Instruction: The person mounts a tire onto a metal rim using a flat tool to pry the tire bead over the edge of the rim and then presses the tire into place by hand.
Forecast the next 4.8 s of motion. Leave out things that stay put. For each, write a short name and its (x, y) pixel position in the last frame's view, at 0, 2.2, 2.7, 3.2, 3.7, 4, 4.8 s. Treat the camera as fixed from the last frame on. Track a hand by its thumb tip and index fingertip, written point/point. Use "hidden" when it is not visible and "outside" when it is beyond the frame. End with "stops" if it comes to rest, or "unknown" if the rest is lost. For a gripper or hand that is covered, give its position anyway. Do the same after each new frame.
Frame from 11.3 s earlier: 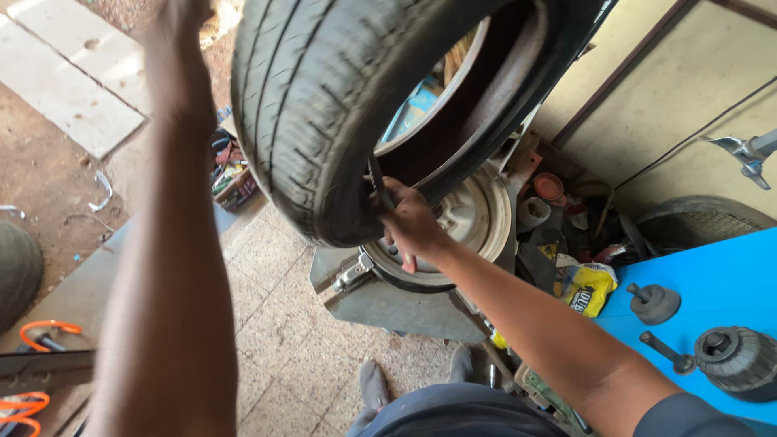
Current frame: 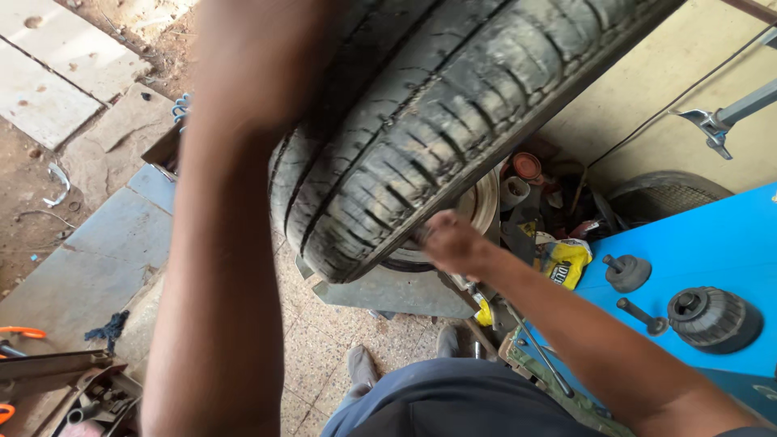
black rubber tire: (437, 115) (403, 89) (398, 87) (414, 89) (394, 92) (385, 91) (379, 83)
red-handled knife: (447, 252) (437, 243) (432, 252) (439, 261) (434, 280) (485, 235) (556, 131)
left hand: (327, 20)/(333, 4) outside outside outside outside outside outside
right hand: (421, 236)/(440, 255) (420, 218)/(428, 229) (408, 235)/(418, 246) (406, 235)/(411, 250) (413, 253)/(417, 265) (487, 198)/(485, 211) (544, 104)/(542, 124)

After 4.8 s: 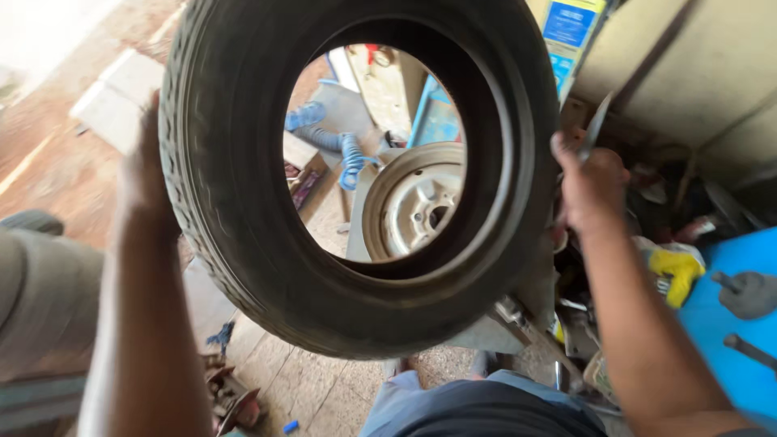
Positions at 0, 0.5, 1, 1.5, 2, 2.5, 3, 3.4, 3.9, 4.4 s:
black rubber tire: (364, 158) (442, 238) (431, 254) (406, 232) (383, 219) (386, 215) (386, 217) (395, 224) (405, 229) (420, 226)
red-handled knife: (580, 168) (603, 169) (511, 246) (457, 188) (466, 187) (432, 183) (412, 188) (412, 193) (399, 224) (397, 189)
left hand: (147, 107)/(204, 97) (294, 263)/(327, 252) (310, 240)/(291, 218) (326, 216)/(300, 182) (326, 216)/(299, 179) (329, 217)/(302, 181) (324, 210)/(303, 179) (326, 213)/(304, 182) (318, 212)/(296, 193) (317, 222)/(286, 220)
right hand: (560, 141)/(564, 159) (549, 155)/(600, 185) (499, 220)/(506, 231) (447, 176)/(458, 184) (445, 166)/(457, 177) (424, 171)/(436, 177) (397, 190)/(412, 193) (392, 193)/(409, 194) (390, 213)/(399, 213) (384, 196)/(399, 192)

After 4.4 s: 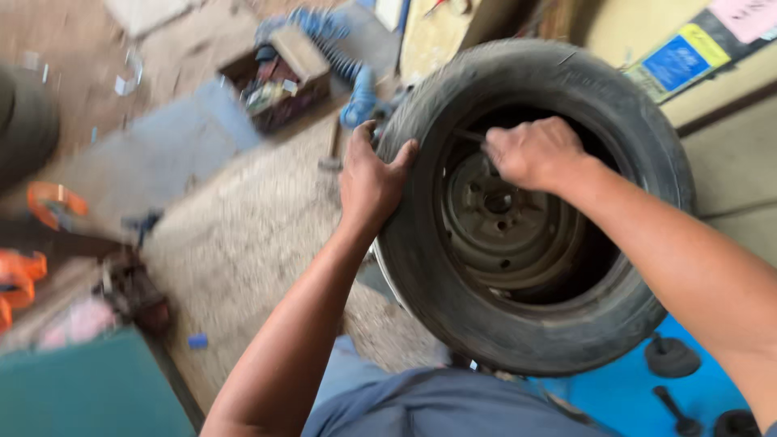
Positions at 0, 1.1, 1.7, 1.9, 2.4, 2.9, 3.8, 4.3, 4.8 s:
black rubber tire: (534, 209) (547, 198) (549, 198) (550, 197) (555, 199) (553, 198) (549, 198) stops
red-handled knife: (507, 152) (487, 139) (486, 168) (487, 165) (498, 148) (494, 145) (491, 190) (479, 186) (488, 182)
left hand: (414, 149)/(370, 126) (429, 240)/(369, 233) (430, 238)/(368, 231) (430, 237)/(368, 231) (434, 239)/(373, 230) (430, 236)/(369, 232) stops
right hand: (491, 153)/(505, 156) (478, 145)/(481, 147) (473, 171)/(482, 168) (479, 152)/(493, 158) (485, 158)/(495, 151) (478, 140)/(480, 139) (482, 187)/(492, 191) (471, 176)/(475, 178) (470, 181)/(476, 179)

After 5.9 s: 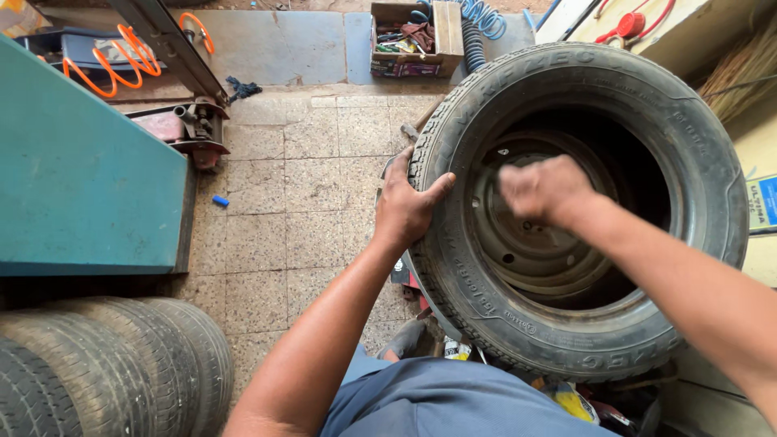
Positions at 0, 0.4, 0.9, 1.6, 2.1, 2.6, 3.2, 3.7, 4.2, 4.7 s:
black rubber tire: (578, 214) (579, 213) (577, 211) (576, 207) (578, 211) (584, 211) (590, 212) (587, 218) (553, 186) (552, 182)
red-handled knife: (524, 189) (522, 214) (525, 205) (522, 225) (519, 195) (508, 208) (524, 210) (559, 248) (532, 281) (480, 158)
left hand: (452, 178)/(404, 148) (451, 178)/(404, 148) (447, 178)/(405, 148) (447, 175)/(401, 145) (447, 177)/(404, 149) (450, 180)/(405, 151) (453, 181)/(408, 150) (438, 186)/(401, 162) (426, 203)/(376, 162) (474, 98)/(442, 51)
right hand: (502, 190)/(514, 191) (505, 214)/(514, 215) (510, 205)/(517, 201) (514, 231)/(510, 221) (504, 200)/(504, 196) (508, 227)/(495, 217) (518, 227)/(516, 217) (512, 221)/(525, 233) (497, 238)/(502, 267) (517, 111)/(496, 123)

